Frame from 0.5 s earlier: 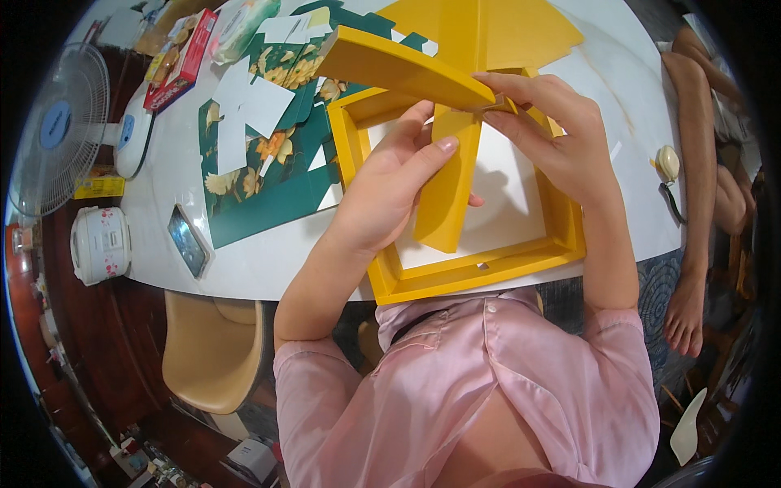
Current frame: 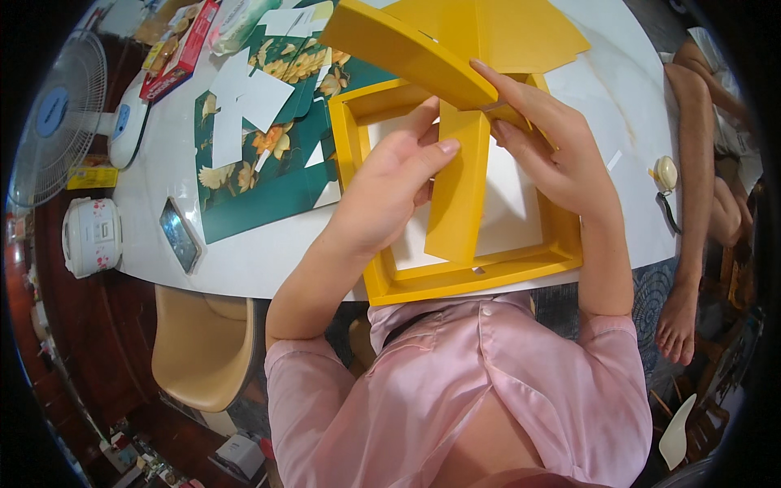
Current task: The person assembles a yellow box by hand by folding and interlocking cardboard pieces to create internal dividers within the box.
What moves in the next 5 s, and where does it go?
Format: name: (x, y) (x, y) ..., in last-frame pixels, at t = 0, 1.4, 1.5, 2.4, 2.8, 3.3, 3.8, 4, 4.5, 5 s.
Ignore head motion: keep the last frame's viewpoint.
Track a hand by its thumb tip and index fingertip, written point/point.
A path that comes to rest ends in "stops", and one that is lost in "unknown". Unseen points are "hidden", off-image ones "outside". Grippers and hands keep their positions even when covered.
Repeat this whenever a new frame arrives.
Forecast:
folded yellow cardboard divider: (464, 116) (470, 117) (466, 119) (445, 121) (466, 127) (449, 115) (456, 120) (478, 115) (530, 152) (476, 176)
yellow cardboard strip with white backing: (430, 67) (437, 67) (440, 64) (419, 79) (419, 85) (416, 83) (420, 114) (420, 141) (454, 178) (436, 181)
left hand: (452, 146)/(458, 105) (443, 136)/(468, 117) (432, 132)/(468, 109) (424, 117)/(443, 95) (458, 146)/(464, 103) (436, 136)/(448, 89) (442, 146)/(455, 85) (460, 171)/(464, 97) (439, 192)/(461, 116) (380, 108)/(381, 83)
right hand: (501, 130)/(476, 70) (523, 101)/(532, 94) (517, 110)/(524, 99) (511, 120)/(512, 112) (499, 128)/(490, 95) (548, 98)/(523, 59) (550, 94)/(541, 91) (518, 108)/(516, 111) (537, 130)/(549, 143) (467, 145)/(494, 151)

